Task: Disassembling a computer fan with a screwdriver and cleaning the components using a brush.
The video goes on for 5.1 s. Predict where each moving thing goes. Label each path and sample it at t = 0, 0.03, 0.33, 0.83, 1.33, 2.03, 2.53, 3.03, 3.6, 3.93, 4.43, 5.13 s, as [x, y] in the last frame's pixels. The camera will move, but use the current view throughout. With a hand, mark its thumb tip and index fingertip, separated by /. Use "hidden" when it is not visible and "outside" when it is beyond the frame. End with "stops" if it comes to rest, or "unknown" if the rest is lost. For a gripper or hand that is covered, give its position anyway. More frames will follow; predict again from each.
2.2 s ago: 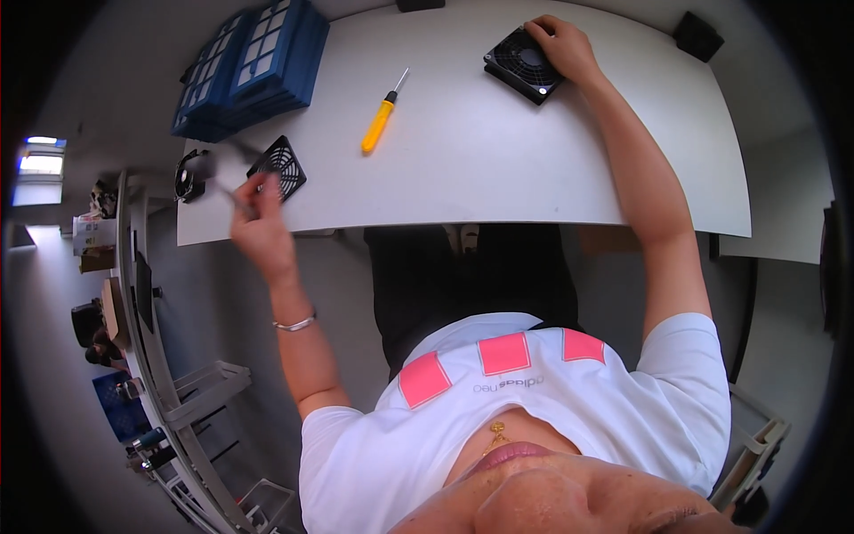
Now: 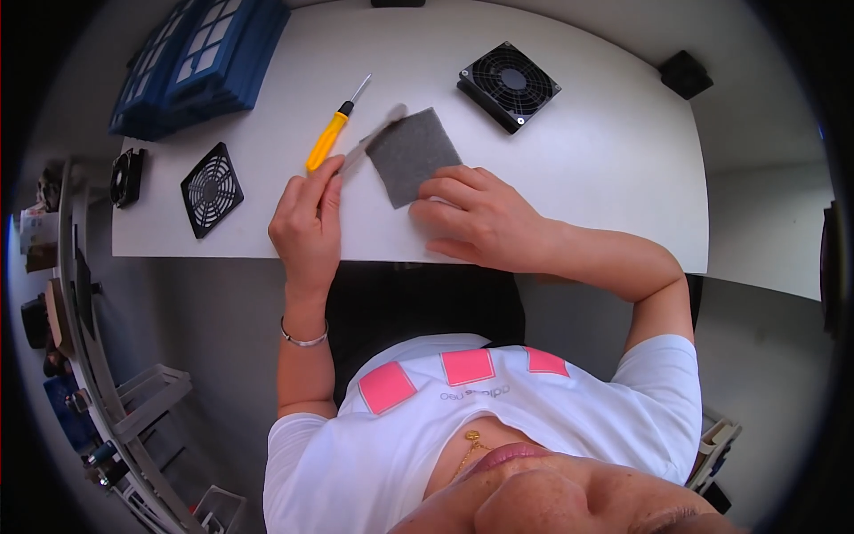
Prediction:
gray toothbrush: [363, 146] [356, 143] [374, 148] [355, 141] [393, 162] [355, 140] [375, 152] [365, 147] [389, 172] [362, 148] [372, 158] [350, 148]

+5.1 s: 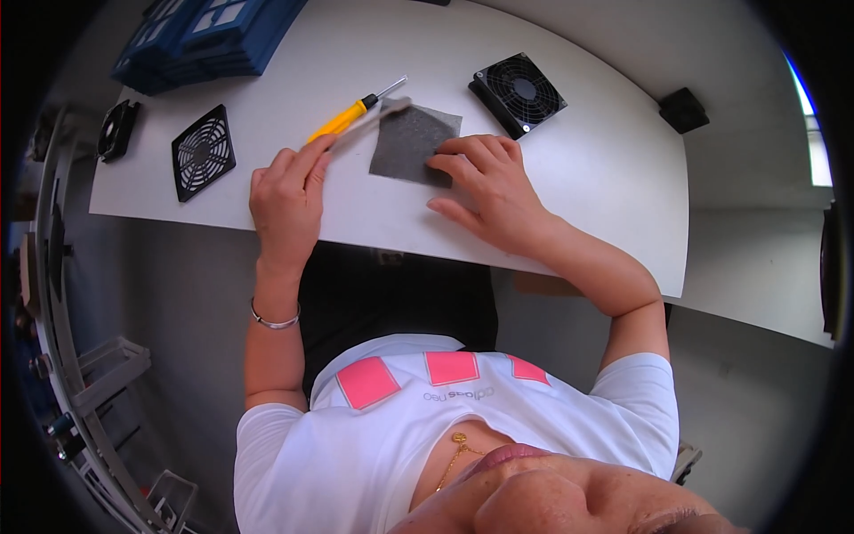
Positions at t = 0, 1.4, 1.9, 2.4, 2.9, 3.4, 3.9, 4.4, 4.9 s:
gray toothbrush: [355, 129] [382, 147] [349, 128] [334, 116] [362, 129] [375, 160] [364, 147] [346, 139] [341, 136]
yellow-handled screwdriver: [355, 112] [257, 108] stops
left hand: [329, 159]/[334, 138] [342, 169]/[353, 146] [324, 161]/[331, 139] [314, 155]/[318, 132] [316, 159]/[323, 138] [328, 171]/[342, 152] [324, 166]/[334, 148] [312, 164]/[318, 147] [312, 161]/[318, 142]
right hand: [436, 206]/[435, 166] [426, 231]/[414, 178] [428, 229]/[416, 175] [428, 227]/[417, 171] [430, 227]/[423, 175] [430, 227]/[424, 174] [431, 227]/[422, 174] [432, 226]/[421, 174] [434, 219]/[425, 171]

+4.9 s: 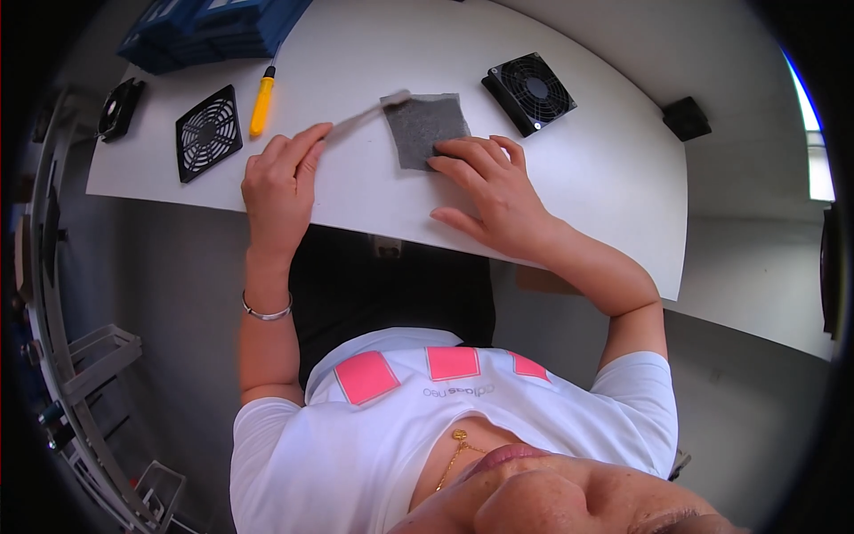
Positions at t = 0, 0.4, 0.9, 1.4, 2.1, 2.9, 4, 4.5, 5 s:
gray toothbrush: [352, 123] [334, 111] [340, 103] [384, 117] [361, 117] [321, 111] [298, 133] [338, 122] [335, 118]
gray square foam filter: [427, 131] [430, 136] [421, 143] [412, 143] [408, 142] [417, 139] [415, 138] [435, 144] [442, 138]
left hand: [321, 147]/[328, 128] [319, 142]/[323, 121] [312, 138]/[315, 114] [347, 148]/[353, 127] [329, 143]/[335, 123] [296, 139]/[298, 118] [281, 168]/[285, 149] [307, 157]/[306, 139] [303, 156]/[304, 138]
right hand: [441, 211]/[435, 162] [438, 216]/[431, 162] [432, 221]/[428, 163] [436, 211]/[438, 156] [433, 223]/[429, 162] [436, 223]/[428, 165] [432, 224]/[427, 168] [458, 177]/[452, 162] [478, 132]/[499, 88]

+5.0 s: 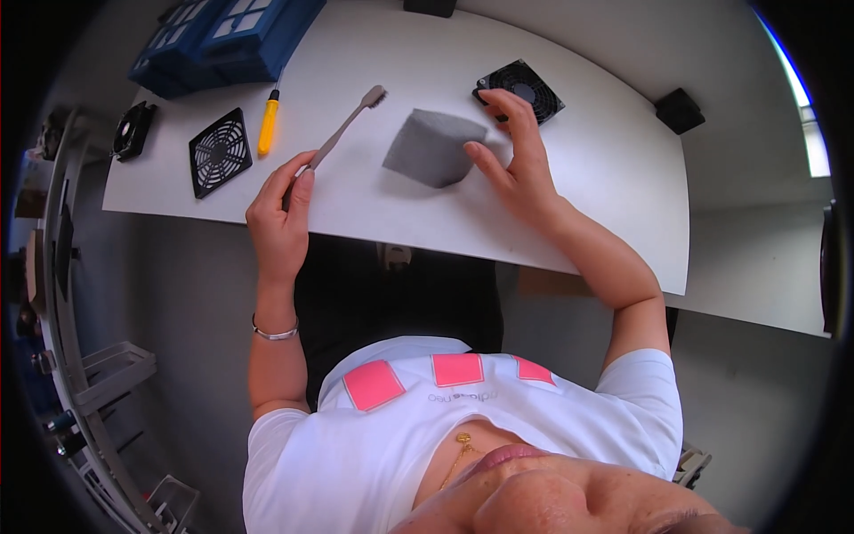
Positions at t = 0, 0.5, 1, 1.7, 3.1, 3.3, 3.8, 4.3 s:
gray toothbrush: [336, 136] [361, 144] [375, 146] [358, 130] [326, 161] [362, 185] [329, 169] [347, 165]
gray square foam filter: [435, 148] [421, 134] [419, 140] [414, 156] [418, 147] [419, 155] [420, 152] [417, 135]
left hand: [308, 172]/[309, 155] [333, 172]/[340, 150] [340, 168]/[351, 149] [330, 156]/[337, 131] [301, 189]/[309, 167] [314, 204]/[322, 182] [293, 202]/[298, 178] [317, 192]/[322, 171]
right hand: [469, 141]/[485, 97] [439, 219]/[433, 178] [434, 236]/[421, 187] [437, 221]/[430, 169] [436, 222]/[427, 171] [438, 224]/[423, 179] [433, 228]/[419, 185] [437, 225]/[429, 192]

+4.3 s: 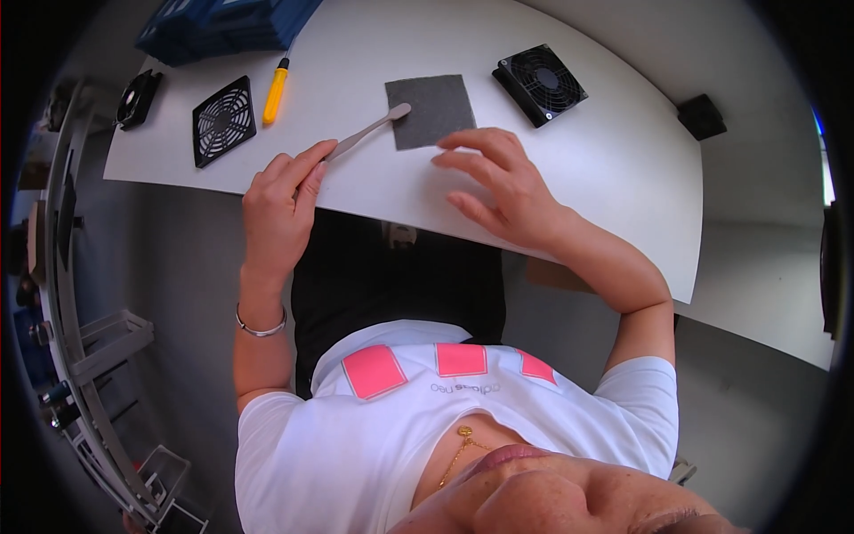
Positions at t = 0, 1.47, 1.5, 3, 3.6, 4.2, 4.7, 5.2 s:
gray toothbrush: [355, 138] [379, 161] [364, 150] [370, 151] [393, 149] [324, 127] [342, 153] [336, 125]
gray square foam filter: [431, 111] [426, 132] [425, 131] [430, 137] [422, 129] [420, 124] [420, 119] [420, 145]
left hand: [321, 164]/[328, 142] [325, 179]/[338, 157] [331, 184]/[346, 163] [321, 170]/[329, 146] [344, 177]/[358, 153] [292, 165]/[298, 139] [311, 189]/[320, 165] [302, 160]/[305, 134]
right hand: [446, 207]/[440, 171] [448, 198]/[444, 162] [448, 198]/[445, 162] [448, 202]/[435, 160] [453, 181]/[456, 151] [449, 191]/[447, 157] [451, 192]/[447, 158] [458, 176]/[459, 161]

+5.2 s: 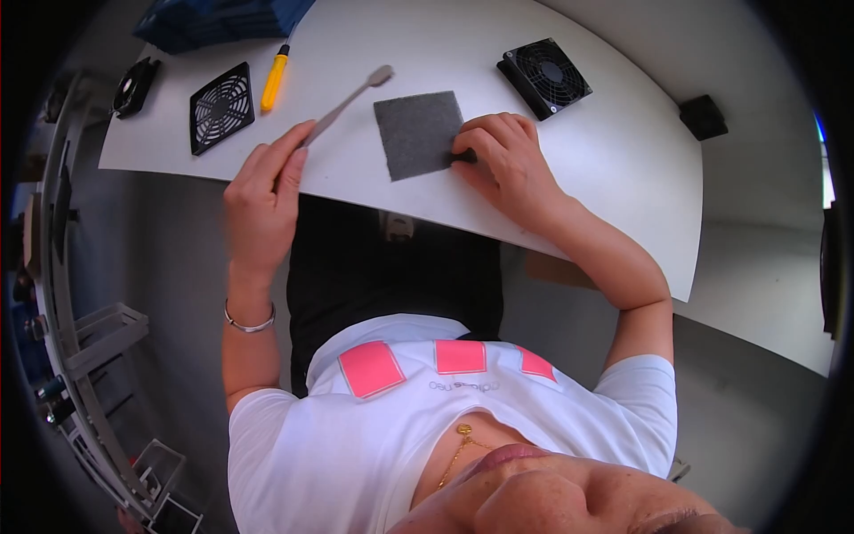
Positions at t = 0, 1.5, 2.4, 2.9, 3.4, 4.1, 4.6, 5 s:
gray toothbrush: [335, 113] [353, 97] [364, 107] [360, 104] [356, 101] [364, 147] [422, 157] [421, 149]
gray square foam filter: [420, 135] [590, 60] hidden hidden [584, 133] stops
black plastic fan grille: [222, 108] [222, 108] [231, 106] [303, 80] [441, 151] stops
left hand: [300, 148]/[303, 122] [327, 123]/[332, 107] [351, 130]/[346, 113] [347, 131]/[341, 118] [325, 132]/[331, 109] [328, 180]/[339, 154] [382, 198]/[393, 166] [383, 185]/[400, 157]
right hand: [459, 167]/[460, 152] [624, 110]/[636, 95] [256, 133]/[220, 76] [370, 119]/[277, 37] [460, 203]/[453, 101] [455, 197]/[455, 100] [452, 193]/[459, 94] [451, 189]/[461, 96]

